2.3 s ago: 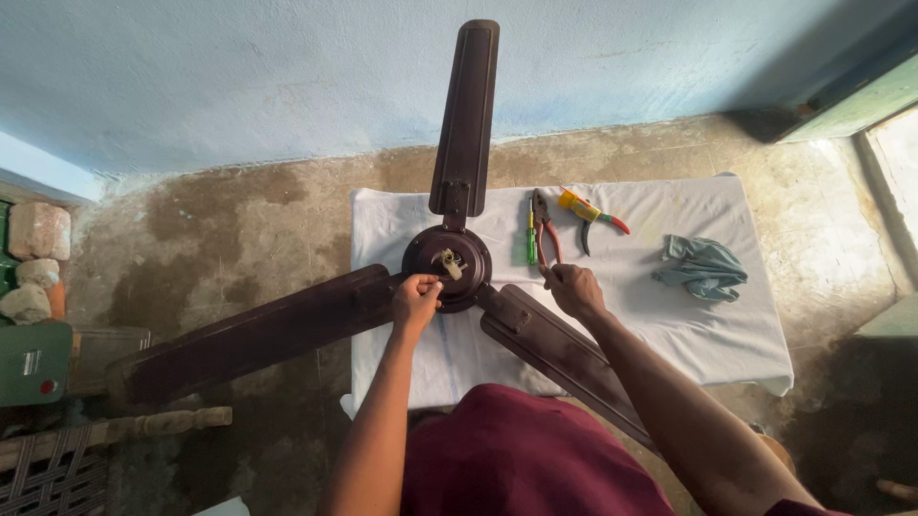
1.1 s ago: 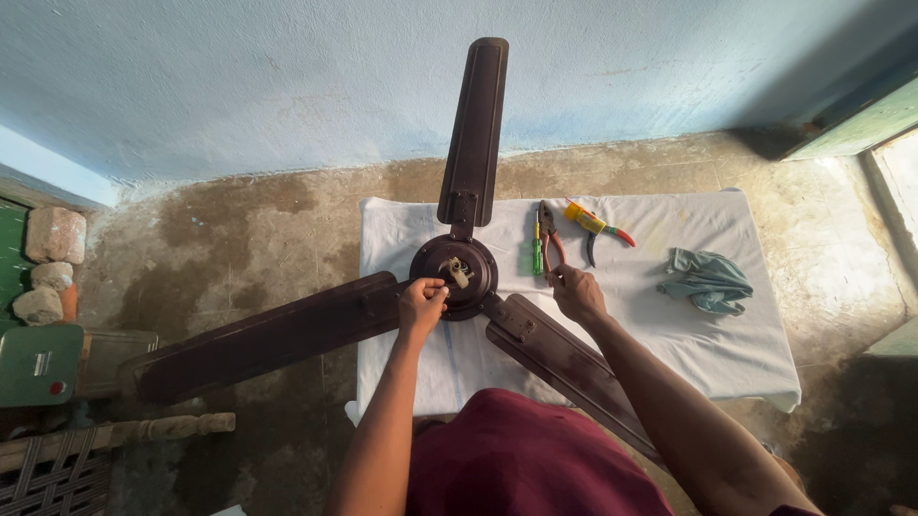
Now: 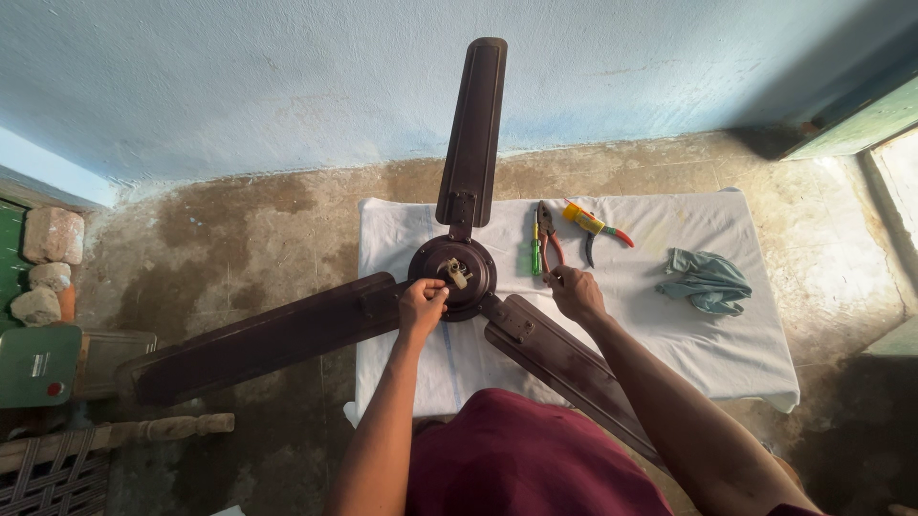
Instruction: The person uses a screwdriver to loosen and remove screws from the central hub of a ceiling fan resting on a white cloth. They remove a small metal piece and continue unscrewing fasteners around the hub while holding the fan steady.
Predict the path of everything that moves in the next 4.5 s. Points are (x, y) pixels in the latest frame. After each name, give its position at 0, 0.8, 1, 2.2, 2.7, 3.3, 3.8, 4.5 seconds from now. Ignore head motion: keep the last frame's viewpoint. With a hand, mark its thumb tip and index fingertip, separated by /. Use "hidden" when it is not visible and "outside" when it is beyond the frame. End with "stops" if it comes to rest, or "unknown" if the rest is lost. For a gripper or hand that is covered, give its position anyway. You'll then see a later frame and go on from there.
left hand: (445, 289)/(444, 284) (450, 285)/(448, 281) (451, 284)/(449, 279) (471, 267)/(463, 260) (465, 277)/(457, 248) (445, 317)/(419, 273) stops
right hand: (546, 277)/(550, 282) (550, 269)/(553, 287) (549, 271)/(553, 287) (538, 269)/(541, 270) (510, 271)/(511, 264) (463, 278)/(452, 270) (455, 262)/(448, 263) (480, 258)/(505, 284)

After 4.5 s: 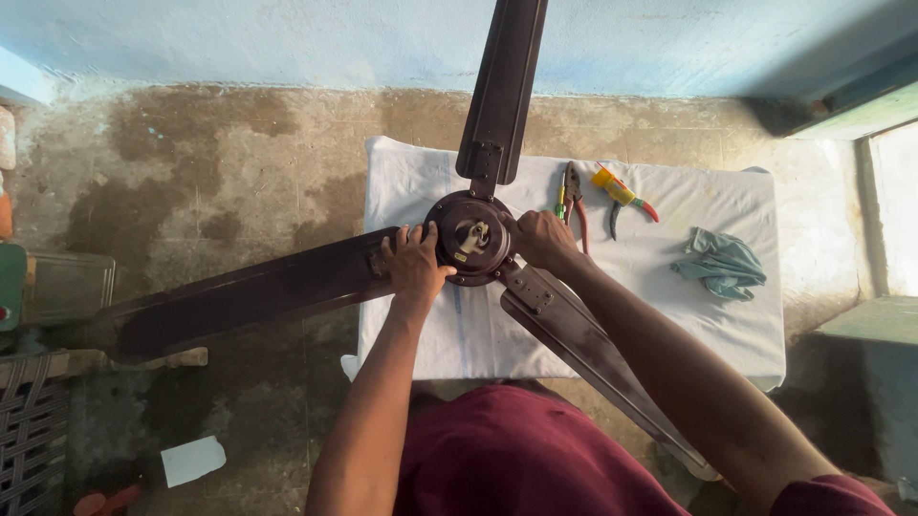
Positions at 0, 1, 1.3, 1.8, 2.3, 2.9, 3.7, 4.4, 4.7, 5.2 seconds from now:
right hand: (502, 216)/(524, 245) (496, 229)/(503, 216) (487, 236)/(467, 227) (489, 236)/(484, 225) (501, 212)/(511, 241) (511, 242)/(512, 244) (490, 237)/(484, 214) (479, 238)/(484, 239) (495, 213)/(496, 250) (515, 218)/(515, 251)

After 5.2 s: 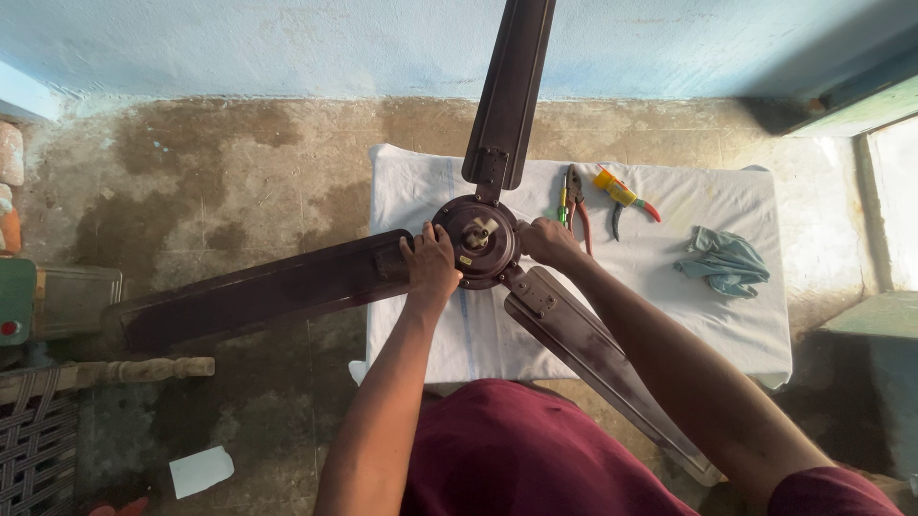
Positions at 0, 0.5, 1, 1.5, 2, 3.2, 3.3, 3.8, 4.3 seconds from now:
right hand: (521, 220)/(521, 252) (511, 239)/(496, 215) (488, 231)/(480, 223) (501, 212)/(511, 243) (501, 229)/(500, 209) (530, 206)/(525, 245) (546, 206)/(541, 248) (560, 217)/(558, 262) (544, 245)/(550, 263)

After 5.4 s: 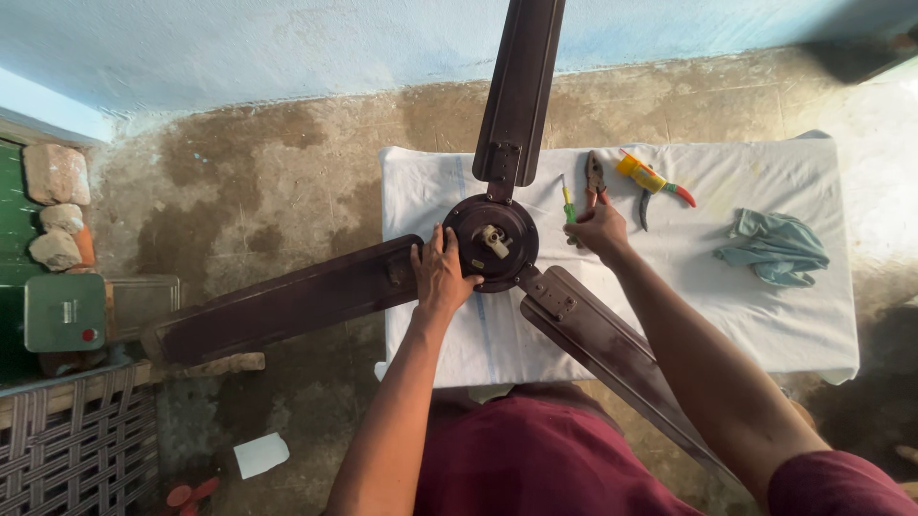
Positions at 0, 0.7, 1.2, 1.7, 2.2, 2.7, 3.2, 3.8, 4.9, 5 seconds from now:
green-handled screwdriver: (568, 206) (538, 245) (543, 239) (528, 239) (518, 226) (447, 260) (438, 185) (446, 187) (525, 221) (533, 228)
left hand: (482, 280)/(447, 229) (483, 235)/(479, 230) (486, 238)/(485, 228) (486, 240)/(483, 228) (487, 243)/(481, 236) (387, 232)/(394, 224) (447, 247)/(443, 237) (441, 213)/(441, 210) (511, 248)/(522, 224) (510, 254)/(523, 227)
right hand: (564, 227)/(575, 223) (543, 249)/(544, 249) (553, 245)/(554, 242) (539, 243)/(540, 237) (526, 228)/(524, 217) (496, 283)/(493, 284) (533, 286)/(530, 285) (546, 292)/(545, 300) (531, 237)/(525, 210) (535, 234)/(533, 221)

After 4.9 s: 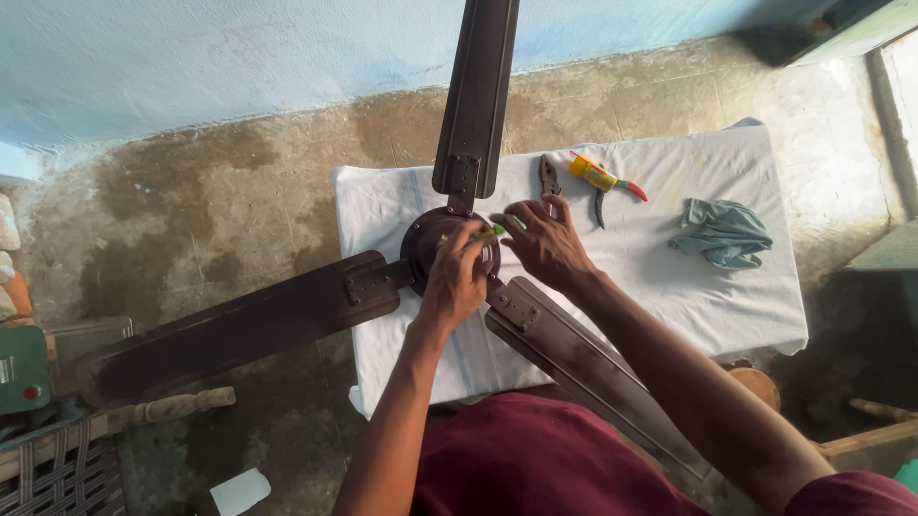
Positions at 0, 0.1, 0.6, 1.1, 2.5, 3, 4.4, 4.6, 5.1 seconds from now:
green-handled screwdriver: (495, 231) (503, 237) (521, 225) (490, 208) (468, 201) (466, 200) (474, 206) stops
left hand: (483, 259)/(492, 234) (482, 265)/(493, 237) (485, 260)/(418, 211) (481, 251)/(434, 219) stops
right hand: (502, 245)/(494, 218) (506, 241)/(502, 229) (523, 229)/(526, 223) (495, 209)/(494, 203) (475, 191)/(463, 199) (478, 189)/(454, 197) (478, 207)/(481, 204) stops

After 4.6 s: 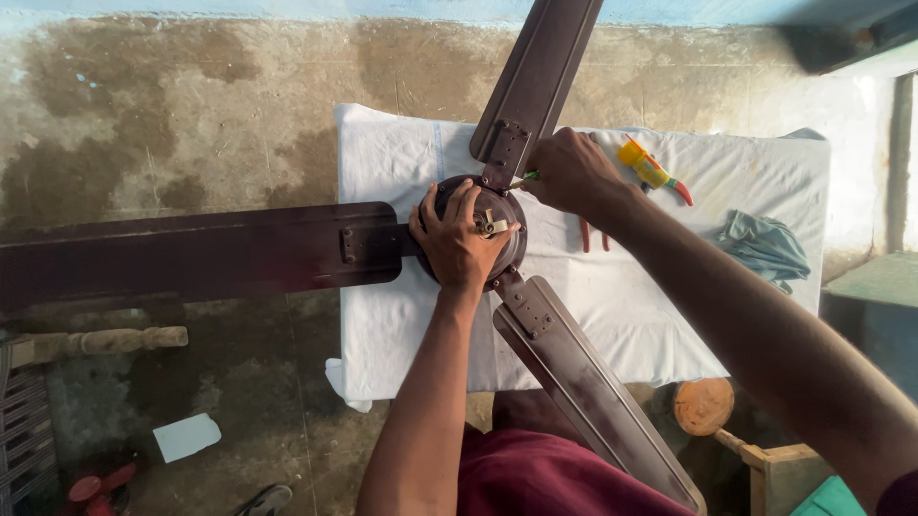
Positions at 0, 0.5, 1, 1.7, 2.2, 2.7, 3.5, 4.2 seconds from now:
right hand: (525, 181)/(524, 176) (526, 185)/(528, 181) (530, 190)/(536, 185) (532, 184)/(542, 188) (529, 186)/(527, 183) (536, 194)/(527, 189) (548, 195)/(535, 195) (540, 189)/(530, 186)

